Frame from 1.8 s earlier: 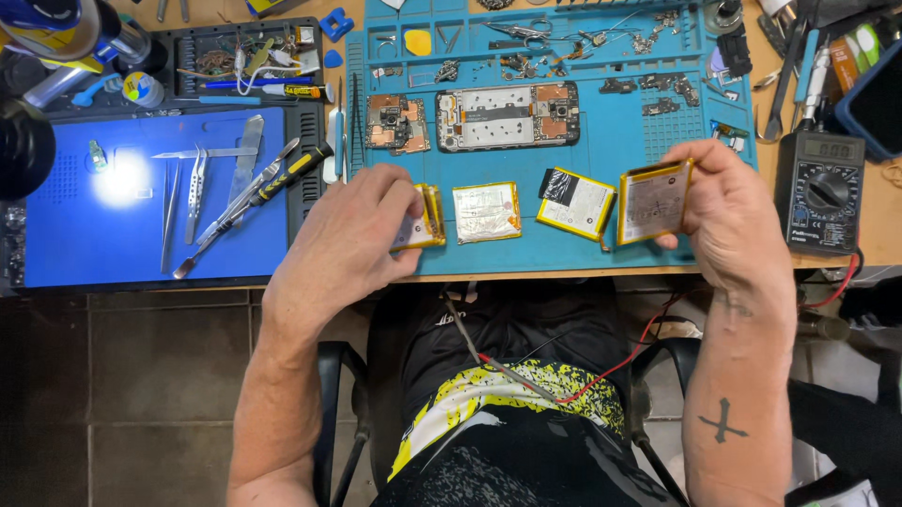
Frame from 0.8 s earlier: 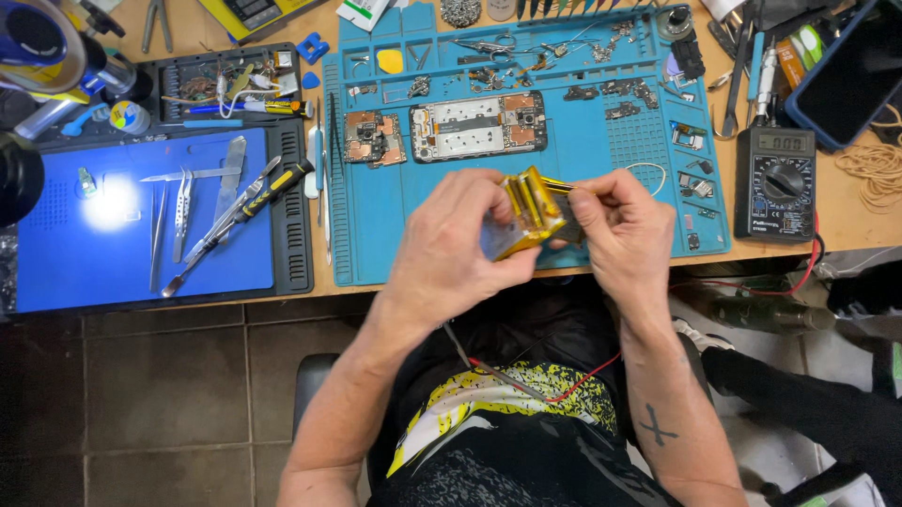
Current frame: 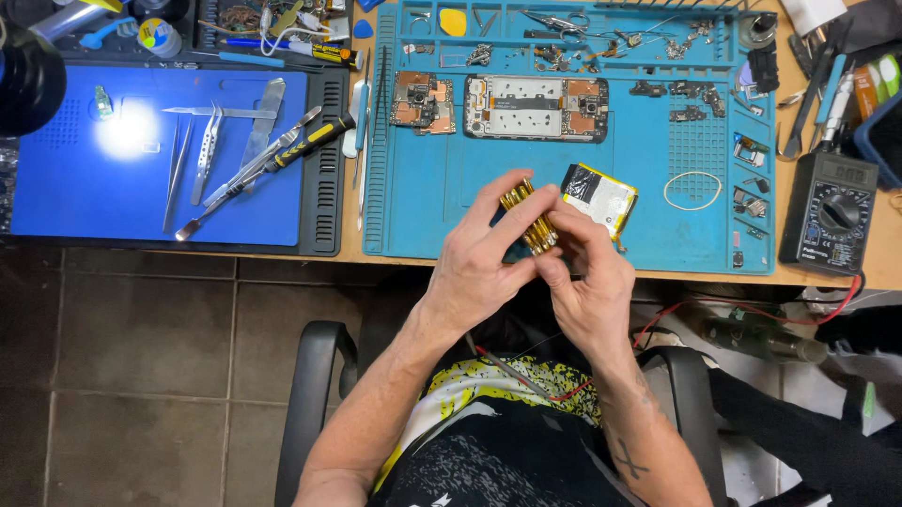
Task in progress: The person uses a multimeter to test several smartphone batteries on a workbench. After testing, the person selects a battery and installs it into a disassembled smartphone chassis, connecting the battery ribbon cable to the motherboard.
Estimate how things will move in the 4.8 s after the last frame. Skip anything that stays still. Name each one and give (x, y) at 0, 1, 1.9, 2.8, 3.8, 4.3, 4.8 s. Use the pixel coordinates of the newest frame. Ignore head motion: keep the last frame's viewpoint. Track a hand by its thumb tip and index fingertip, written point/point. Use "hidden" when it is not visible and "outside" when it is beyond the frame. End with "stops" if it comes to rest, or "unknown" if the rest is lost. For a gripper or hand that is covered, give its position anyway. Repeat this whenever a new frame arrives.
stack of yellow-edged batteries: (528, 215) (523, 217) (523, 210) (610, 253) (567, 224) (726, 281) outside
rubber band: (692, 190) (692, 190) (685, 244) (595, 276) (567, 228) hidden hidden
left hand: (560, 247)/(555, 190) (515, 236)/(497, 199) (517, 221)/(501, 176) (606, 267)/(610, 237) (562, 246)/(548, 204) (702, 319)/(709, 280) (550, 208)/(542, 190)
right hand: (537, 254)/(556, 218) (628, 225)/(655, 171) (706, 239)/(682, 196) (530, 353)/(524, 311) (593, 327)/(605, 304) (700, 308)/(729, 214) outside

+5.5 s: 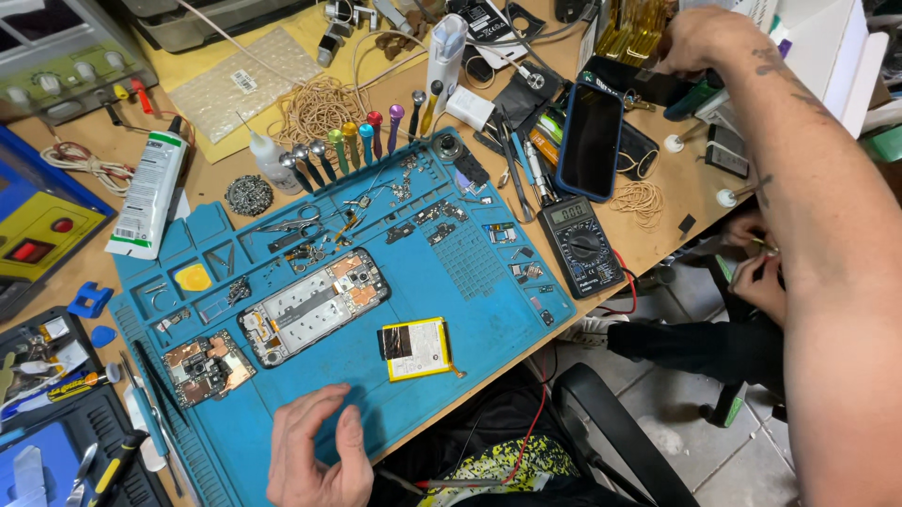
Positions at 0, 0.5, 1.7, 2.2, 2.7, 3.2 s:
bundle of black and yellow batteries: hidden hidden (691, 46) (692, 19) outside (461, 290)
left hand: (349, 403)/(342, 396) (348, 405)/(345, 400) (349, 407)/(349, 406) (348, 408)/(350, 409) (350, 424)/(349, 420) (457, 348)/(431, 303)
right hand: (663, 70)/(681, 68) (660, 73)/(673, 46) (663, 57)/(694, 33) (723, 22)/outside outside (490, 299)/(463, 277)

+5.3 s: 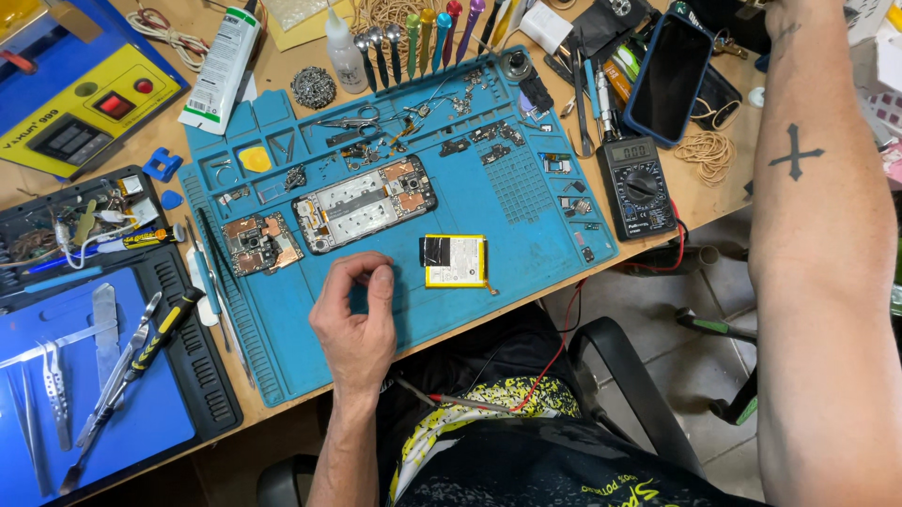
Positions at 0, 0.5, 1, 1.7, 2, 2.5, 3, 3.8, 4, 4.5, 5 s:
yellow-edged white battery with black tape: (454, 261) (454, 261) (457, 282) (434, 298) (431, 295) (425, 291) (447, 261) (451, 248) (435, 253) (395, 270) (393, 269)
open smartphone chassis: (364, 204) (364, 204) (364, 204) (364, 204) (364, 204) (364, 204) (359, 204) (400, 253) (402, 257) (394, 261) (392, 262)
left hand: (381, 264)/(386, 267) (431, 295)/(420, 265) (461, 298)/(450, 248) (411, 293)/(401, 289) (415, 298)/(406, 291) (413, 297)/(408, 287) (339, 241)/(314, 190) (395, 269)/(357, 270) (363, 272)/(361, 262) (373, 295)/(378, 272) (370, 296)/(383, 285)

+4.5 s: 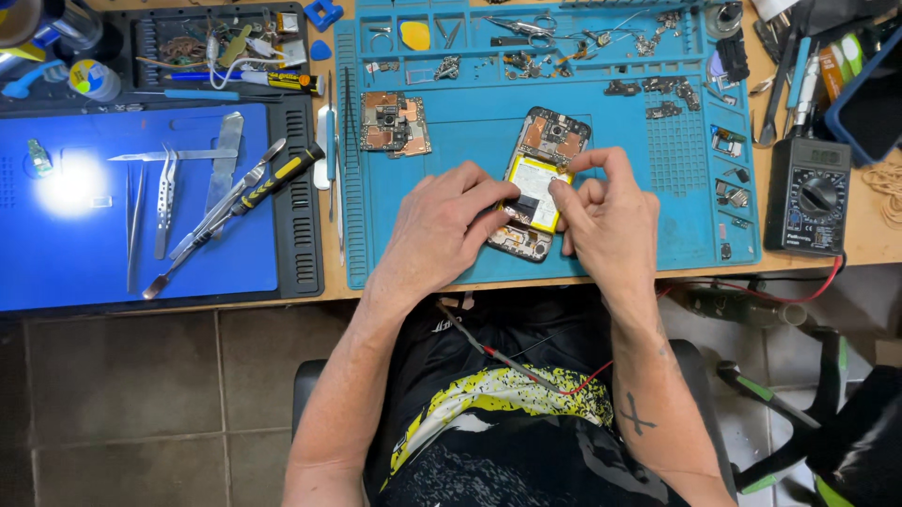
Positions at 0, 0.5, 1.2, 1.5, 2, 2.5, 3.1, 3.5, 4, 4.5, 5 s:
small black circuit board: (622, 87) (622, 87) (622, 87) (622, 87) (624, 90) (635, 78) (591, 206) (570, 211) (547, 244) stops
left hand: (509, 211)/(520, 189) (507, 209)/(520, 204) (523, 224)/(524, 200) (524, 201)/(519, 185) (526, 194)/(517, 172) (534, 202)/(525, 182) (550, 199)/(554, 194) (562, 214)/(556, 213) (538, 242)/(526, 233) (529, 232)/(523, 224) (530, 222)/(519, 225)
right hand: (552, 186)/(570, 170) (547, 225)/(542, 215) (817, 56)/(805, 47) (684, 97)/(690, 73) (643, 99)/(653, 88) (640, 95)/(646, 92) (581, 228)/(592, 225) (560, 240)/(568, 226) (572, 223)/(573, 217) (570, 238)/(569, 233) (562, 241)/(567, 233)

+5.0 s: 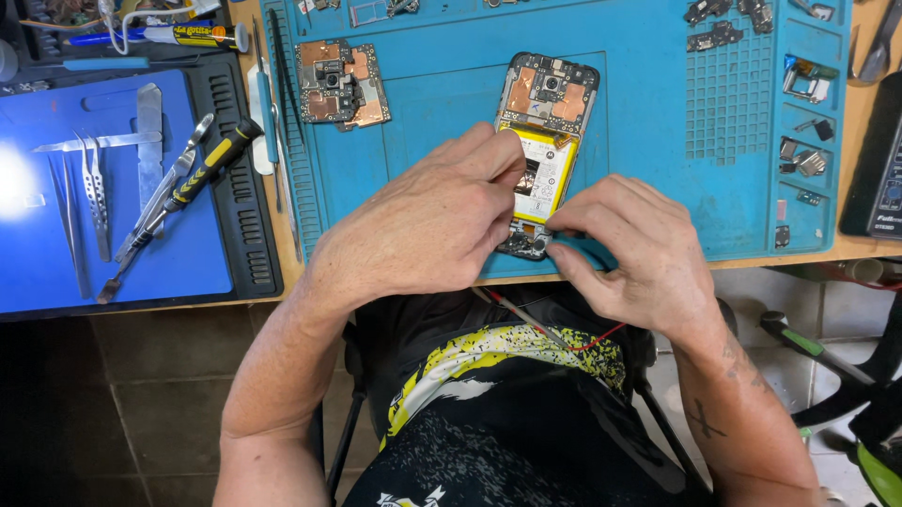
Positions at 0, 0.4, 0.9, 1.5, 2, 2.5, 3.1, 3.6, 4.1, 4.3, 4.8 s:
left hand: (505, 213)/(494, 216) (509, 213)/(492, 219) (510, 230)/(508, 203) (521, 233)/(507, 212) (521, 230)/(507, 215) (524, 266)/(501, 235) (512, 245)/(510, 237) (513, 249)/(497, 253) (511, 245)/(515, 242) (509, 242)/(511, 232) (492, 249)/(498, 254)
right hand: (546, 238)/(553, 227) (540, 236)/(557, 227) (554, 229)/(550, 235) (538, 238)/(530, 236) (544, 242)/(537, 237) (536, 249)/(544, 239) (552, 234)/(554, 235) (548, 242)/(553, 239) (538, 236)/(558, 233) (556, 227)/(562, 227) (517, 264)/(547, 229)

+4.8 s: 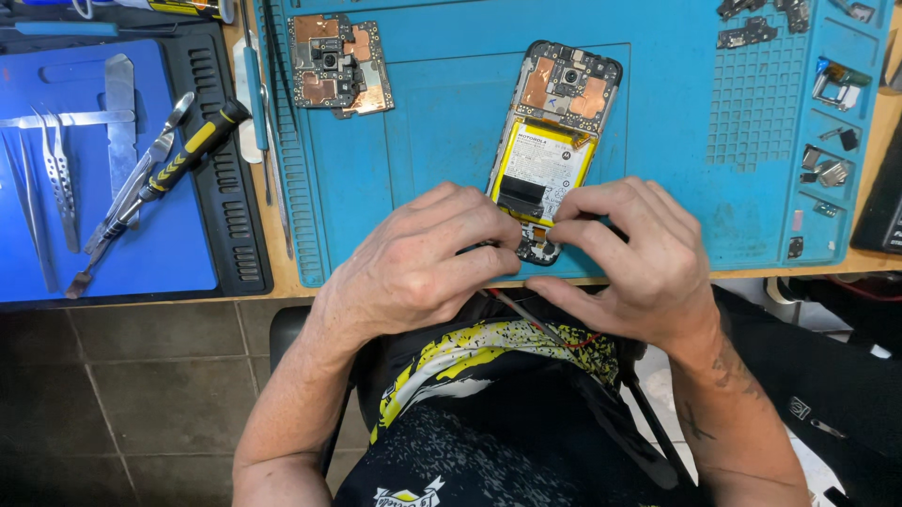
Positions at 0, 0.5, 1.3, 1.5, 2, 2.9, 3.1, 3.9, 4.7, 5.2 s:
left hand: (505, 259)/(508, 262) (512, 265)/(514, 272) (520, 252)/(513, 238) (520, 252)/(516, 237) (525, 252)/(520, 237) (535, 249)/(500, 250) (539, 248)/(502, 248) (531, 246)/(503, 243) (516, 246)/(500, 248) (504, 244)/(499, 241)
right hand: (524, 269)/(557, 233) (567, 227)/(573, 237) (549, 239)/(569, 241) (548, 240)/(569, 242) (550, 241)/(569, 244) (544, 252)/(547, 237) (544, 253)/(546, 231) (540, 244)/(546, 249) (536, 259)/(544, 260) (558, 237)/(555, 230)

